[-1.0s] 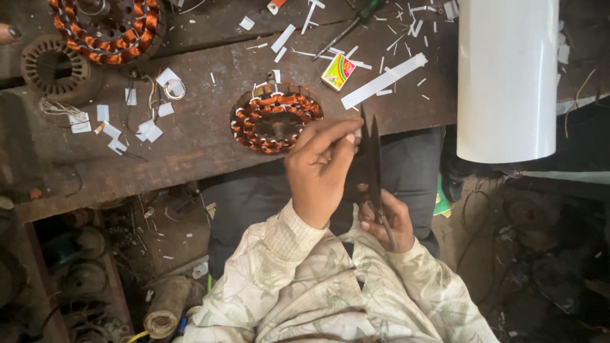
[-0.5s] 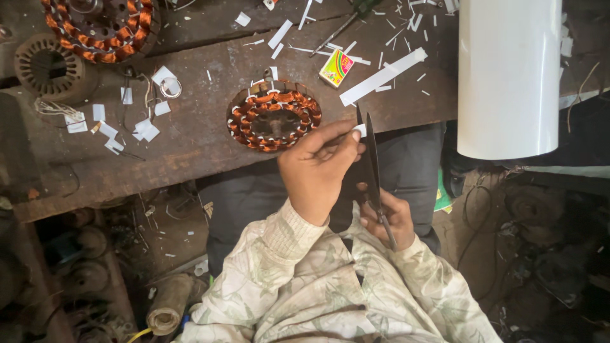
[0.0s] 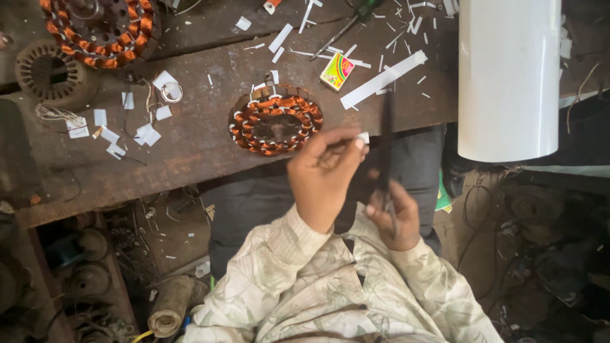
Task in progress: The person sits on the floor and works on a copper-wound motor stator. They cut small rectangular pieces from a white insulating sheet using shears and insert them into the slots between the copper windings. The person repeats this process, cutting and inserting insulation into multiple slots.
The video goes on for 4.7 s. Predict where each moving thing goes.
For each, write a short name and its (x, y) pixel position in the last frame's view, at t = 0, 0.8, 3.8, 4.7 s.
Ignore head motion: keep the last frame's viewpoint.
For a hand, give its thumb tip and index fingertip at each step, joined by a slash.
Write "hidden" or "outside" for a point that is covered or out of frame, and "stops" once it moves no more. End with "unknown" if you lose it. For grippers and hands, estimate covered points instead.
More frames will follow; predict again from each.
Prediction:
large dark metal shears: (385, 173) (441, 87) stops
small white insulation piece: (363, 138) (358, 186) hidden (382, 97)
left hand: (359, 146)/(355, 133) (350, 192)/(349, 182) (361, 146)/(353, 133) (315, 71)/(302, 40)
right hand: (369, 206)/(377, 173) (378, 189)/(378, 172) (370, 231)/(368, 220) (384, 100)/(404, 87)

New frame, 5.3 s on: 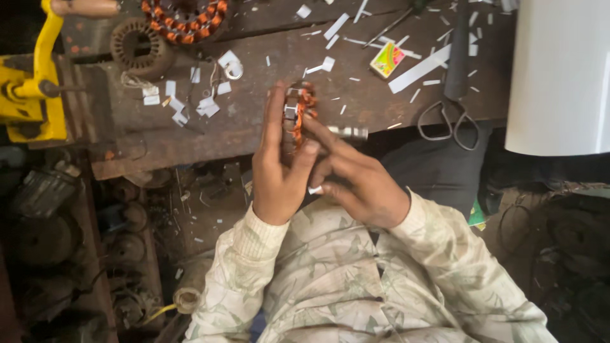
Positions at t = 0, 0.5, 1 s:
copper-wound motor stator: (298, 121) (306, 132) (305, 133)
small white insulation piece: (315, 190) (336, 150) hidden
left hand: (311, 141)/(276, 92) (304, 145)/(302, 111) (306, 143)/(305, 112)
right hand: (320, 192)/(320, 182) (343, 151)/(340, 137) (339, 144)/(330, 129)

